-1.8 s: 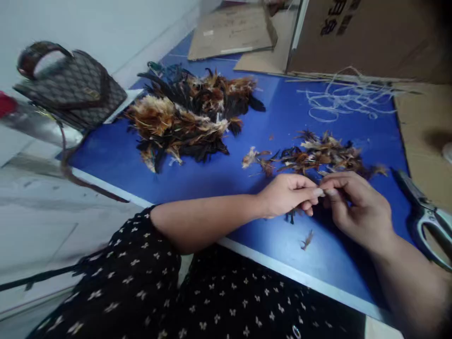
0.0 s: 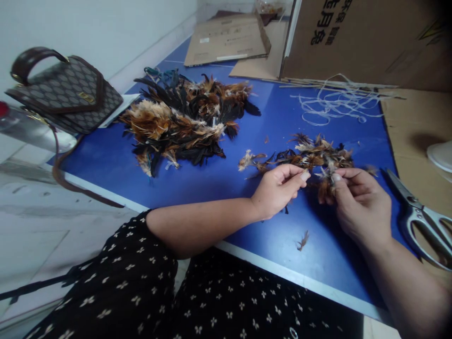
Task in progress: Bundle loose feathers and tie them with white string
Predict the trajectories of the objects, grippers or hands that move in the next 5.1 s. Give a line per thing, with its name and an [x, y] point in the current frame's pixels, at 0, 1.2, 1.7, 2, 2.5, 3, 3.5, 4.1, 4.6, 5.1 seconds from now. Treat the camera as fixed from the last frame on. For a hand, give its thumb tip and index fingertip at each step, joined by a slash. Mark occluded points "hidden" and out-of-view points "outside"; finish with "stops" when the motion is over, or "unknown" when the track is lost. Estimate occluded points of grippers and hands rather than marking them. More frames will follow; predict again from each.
small bunch of feathers: [292, 186] [292, 182] [292, 185] [301, 188] [301, 197] [302, 192] [301, 192] [294, 195] [294, 201] [296, 203]
tuft of brown and grey feathers: [327, 184] [323, 184] [319, 189] [320, 195] [323, 194] [325, 192] [325, 191] [333, 189] [339, 196] [337, 200]
left hand: [316, 172]/[307, 178] [306, 162]/[305, 170] [307, 168]/[309, 175] [314, 176]/[315, 179] [312, 185]/[310, 189] [311, 178]/[309, 183] [315, 176]/[316, 178] [314, 173]/[309, 179] [325, 186]/[307, 199] [316, 187]/[313, 198]
right hand: [329, 173]/[332, 175] [327, 176]/[323, 172] [319, 180]/[315, 193] [309, 192]/[312, 202] [304, 200]/[307, 200] [315, 185]/[314, 192] [312, 187]/[312, 195] [326, 182]/[321, 176] [317, 189]/[312, 182] [315, 191]/[311, 177]

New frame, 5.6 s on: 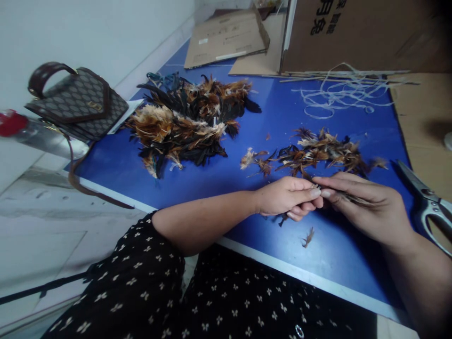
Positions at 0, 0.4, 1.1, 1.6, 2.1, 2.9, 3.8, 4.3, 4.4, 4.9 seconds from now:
small bunch of feathers: [299, 202] [300, 198] [297, 189] [299, 190] [302, 194] [300, 191] [300, 191] [301, 185] [301, 185] [304, 190]
tuft of brown and grey feathers: [345, 196] [346, 193] [337, 191] [326, 181] [322, 186] [316, 187] [311, 193] [316, 185] [314, 186] [314, 190]
left hand: [332, 193]/[317, 205] [335, 193]/[317, 195] [324, 174]/[311, 183] [318, 170]/[312, 176] [325, 178]/[320, 180] [317, 169]/[312, 177] [321, 167]/[313, 177] [314, 167]/[311, 172] [316, 168]/[313, 173] [327, 173]/[314, 179]
right hand: [322, 193]/[311, 182] [321, 186]/[318, 188] [313, 188]/[308, 171] [322, 180]/[318, 187] [312, 186]/[309, 196] [318, 183]/[306, 166] [310, 190]/[301, 163] [322, 179]/[321, 154] [320, 181]/[317, 156] [316, 181]/[311, 158]

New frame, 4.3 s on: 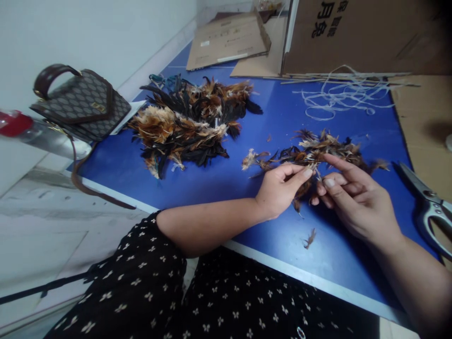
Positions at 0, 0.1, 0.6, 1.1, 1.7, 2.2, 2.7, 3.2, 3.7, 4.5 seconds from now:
left hand: [316, 168]/[313, 174] [318, 169]/[315, 175] [328, 174]/[316, 181] [315, 165]/[309, 172] [329, 177]/[319, 184] [330, 178]/[318, 188] [303, 162]/[302, 173] [328, 172]/[315, 188] [322, 172]/[318, 178] [327, 177]/[320, 183]
right hand: [324, 181]/[322, 156] [322, 182]/[318, 157] [318, 183]/[313, 159] [322, 184]/[317, 159] [316, 184]/[310, 163] [315, 187]/[307, 167] [326, 183]/[330, 155] [317, 183]/[319, 156] [315, 183]/[313, 167] [317, 184]/[320, 166]

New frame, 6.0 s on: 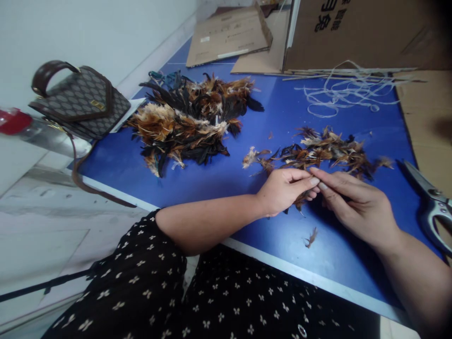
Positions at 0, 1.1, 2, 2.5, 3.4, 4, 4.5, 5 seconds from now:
small bunch of feathers: [302, 195] [305, 199] [284, 161] [297, 174] [311, 192] [309, 187] [306, 189] [298, 171]
left hand: [328, 178]/[319, 186] [345, 197]/[328, 197] [290, 133]/[293, 138] [312, 155]/[312, 157] [334, 189]/[336, 185] [327, 175]/[324, 180] [337, 185]/[325, 188] [309, 156]/[312, 159]
right hand: [318, 188]/[310, 169] [328, 185]/[322, 186] [318, 197]/[308, 187] [318, 186]/[318, 189] [319, 187]/[321, 196] [321, 183]/[326, 176] [326, 181]/[327, 183] [319, 234]/[312, 229]

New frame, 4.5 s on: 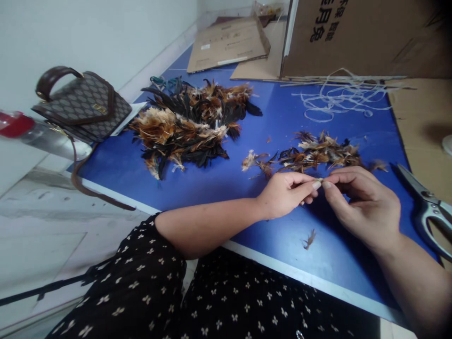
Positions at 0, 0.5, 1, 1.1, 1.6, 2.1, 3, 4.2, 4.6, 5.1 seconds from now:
small bunch of feathers: [304, 192] [296, 174] [302, 181] [305, 187] [308, 190] [320, 202] [344, 228] [302, 177] [302, 177] [298, 183]
small pile of loose feathers: [323, 154] [323, 154] [323, 154] [323, 154] [323, 154] [323, 154] [338, 149] [344, 155] stops
single brown feather: [310, 239] [309, 237] [313, 193] [319, 184] hidden hidden hidden hidden hidden hidden
left hand: [333, 188]/[322, 190] [306, 159]/[309, 163] [317, 167]/[317, 171] [324, 175]/[323, 177] [331, 186]/[329, 185] unknown
right hand: [323, 183]/[323, 186] [317, 235]/[310, 231] [316, 199]/[317, 201] [323, 184]/[324, 187] [319, 195]/[323, 190] [273, 219]/[251, 208] [324, 166]/[314, 150] [344, 172]/[346, 169] [324, 181]/[325, 185] [326, 180]/[327, 181]

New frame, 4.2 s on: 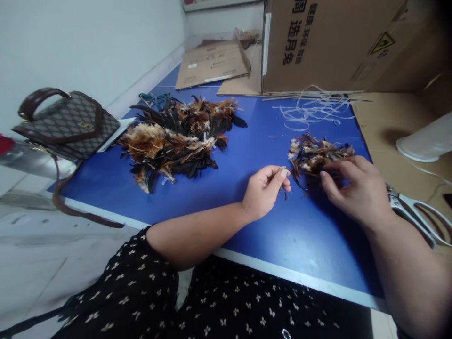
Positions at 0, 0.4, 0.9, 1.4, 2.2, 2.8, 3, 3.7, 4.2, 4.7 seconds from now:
small bunch of feathers: [283, 181] [283, 180] [281, 186] [279, 187] [284, 196] [281, 193] [281, 193] [283, 197] [279, 192] [277, 188]
left hand: [291, 168]/[288, 176] [292, 168]/[288, 176] [291, 169]/[290, 175] [288, 167]/[284, 174] [296, 179]/[293, 185] [296, 179]/[294, 185] [295, 179]/[292, 185] [301, 180]/[294, 185] [296, 174]/[287, 178] [287, 165]/[283, 174]
right hand: [320, 174]/[322, 171] [304, 183]/[306, 187] [305, 182]/[305, 182] [296, 192]/[294, 191] [301, 191]/[302, 192] [315, 182]/[315, 184] [319, 179]/[320, 182] [312, 184]/[312, 185] [304, 197]/[301, 189] [303, 192]/[304, 192]

